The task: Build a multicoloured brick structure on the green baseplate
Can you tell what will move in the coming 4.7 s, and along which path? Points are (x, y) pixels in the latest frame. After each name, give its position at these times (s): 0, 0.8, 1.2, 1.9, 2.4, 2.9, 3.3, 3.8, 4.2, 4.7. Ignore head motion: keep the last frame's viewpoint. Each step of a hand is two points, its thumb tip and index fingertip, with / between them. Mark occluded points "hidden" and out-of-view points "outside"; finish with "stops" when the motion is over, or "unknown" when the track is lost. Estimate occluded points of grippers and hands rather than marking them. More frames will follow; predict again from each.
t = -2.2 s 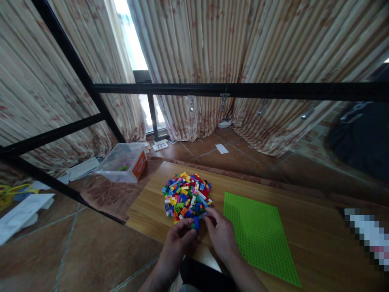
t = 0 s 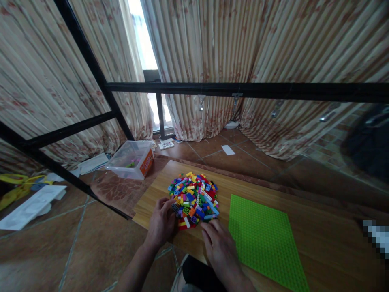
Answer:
blue brick: (215, 226) (216, 225) (230, 227) (276, 240) (277, 239) (278, 240) (278, 240) (276, 239) (262, 220) (265, 218)
grey brick: hidden (181, 216) (211, 232) (255, 219) stops
left hand: (172, 213)/(177, 203) (182, 218)/(184, 220) (213, 230)/(213, 232) (254, 218)/(256, 222) (248, 219)/(251, 212) (252, 218)/(257, 218) (250, 218)/(254, 221) (251, 218)/(253, 225) (251, 218)/(255, 221) (250, 218)/(254, 219)
right hand: (206, 231)/(199, 227) (222, 233)/(217, 224) (231, 232)/(229, 226) (280, 245)/(275, 239) (280, 245)/(277, 238) (280, 246)/(277, 239) (282, 247)/(277, 238) (283, 246)/(276, 236) (266, 222)/(261, 217) (269, 221)/(264, 217)

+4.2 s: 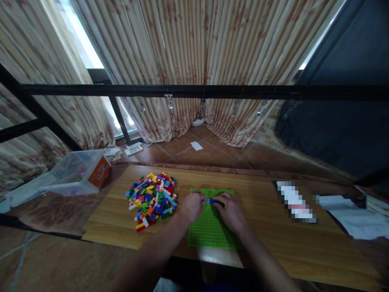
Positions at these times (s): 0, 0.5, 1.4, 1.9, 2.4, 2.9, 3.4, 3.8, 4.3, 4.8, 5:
blue brick: (213, 201) (214, 199) (217, 198) (216, 199) (217, 199) (216, 199) (183, 216) (171, 217) (179, 223) (182, 210) (178, 209)
blue brick: hidden hidden hidden hidden (160, 207) (160, 207) (164, 210) (167, 213) (170, 216) (176, 218) (176, 218)
left hand: (204, 203)/(208, 204) (203, 203)/(207, 203) (146, 214)/(148, 206) (140, 218)/(146, 207) (159, 212)/(162, 206) (160, 210)/(159, 207) (165, 216)/(163, 214) (167, 222)/(166, 218) (176, 219)/(176, 217) (167, 214)/(168, 214) (165, 214)/(166, 215)
right hand: (215, 202)/(212, 199) (216, 201)/(214, 199) (219, 202)/(218, 199) (218, 203)/(218, 199) (218, 202)/(218, 199) (218, 203)/(218, 199) (185, 221)/(183, 218) (171, 224)/(172, 212) (177, 226)/(171, 221) (183, 213)/(177, 206) (180, 214)/(175, 204)

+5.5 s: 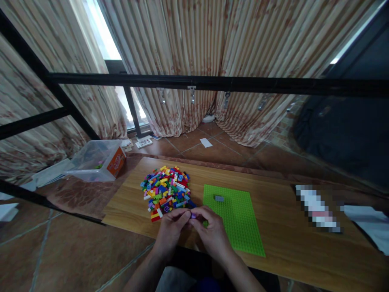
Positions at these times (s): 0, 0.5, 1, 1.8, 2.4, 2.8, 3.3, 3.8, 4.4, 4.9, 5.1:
small lilac brick: (193, 216) (230, 216) (241, 214) (240, 215) (240, 216) (240, 216) (238, 216) (240, 215) (238, 214) (236, 202) (225, 199)
left hand: (193, 214)/(194, 213) (188, 199)/(192, 199) (215, 202)/(219, 197) (218, 200)/(220, 204) (218, 199)/(218, 204) (217, 200)/(218, 204) (218, 199)/(220, 201) (215, 194)/(217, 197) (219, 197)/(216, 198) stops
right hand: (191, 219)/(187, 216) (229, 218)/(228, 209) (242, 217)/(239, 212) (241, 218)/(237, 213) (241, 218)/(237, 213) (240, 219)/(237, 214) (239, 219)/(236, 214) (241, 219)/(237, 214) (240, 218)/(237, 214) (237, 205)/(233, 201) (228, 199)/(226, 198)

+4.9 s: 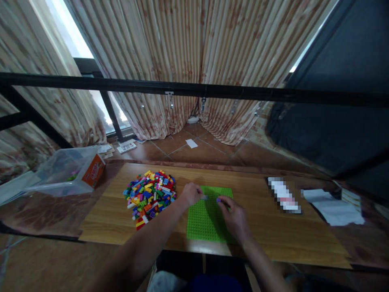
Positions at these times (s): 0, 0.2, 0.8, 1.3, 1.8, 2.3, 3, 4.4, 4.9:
small lilac brick: (219, 200) (209, 198) stops
blue brick: hidden hidden hidden hidden hidden (177, 216) (218, 198) (212, 198) (213, 198)
left hand: (203, 197)/(202, 198) (203, 197)/(202, 197) (206, 194)/(203, 198) (208, 195)/(204, 196) (195, 210)/(198, 210) (170, 246)/(176, 245) (208, 217)/(210, 202) (215, 213)/(214, 199) (216, 214)/(215, 199)
right hand: (219, 202)/(216, 199) (212, 197)/(210, 197) (211, 199)/(209, 197) (211, 199)/(209, 198) (220, 199)/(217, 194) (177, 220)/(177, 216) (223, 199)/(219, 196) (216, 200)/(212, 200) (218, 200)/(214, 198)

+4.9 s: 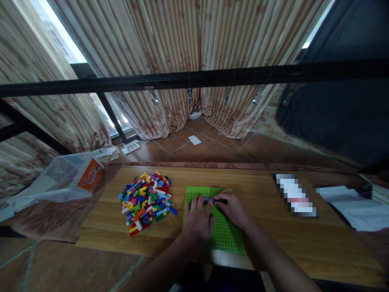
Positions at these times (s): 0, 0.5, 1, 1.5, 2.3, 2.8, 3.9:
left hand: (214, 219)/(212, 202) (200, 202)/(205, 200) (203, 201)/(205, 205) (203, 202)/(205, 204) (203, 207)/(206, 205) (200, 207)/(205, 200) (201, 206)/(207, 206)

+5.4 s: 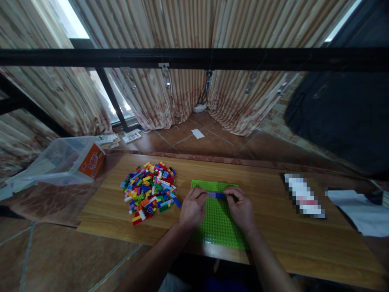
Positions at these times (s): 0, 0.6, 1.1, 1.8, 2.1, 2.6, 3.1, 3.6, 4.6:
left hand: (203, 200)/(212, 198) (205, 202)/(213, 198) (204, 204)/(214, 198) (199, 205)/(203, 187) (201, 208)/(205, 189) (199, 212)/(203, 195) (159, 217)/(159, 203) (161, 215)/(163, 204) (200, 198)/(204, 199)

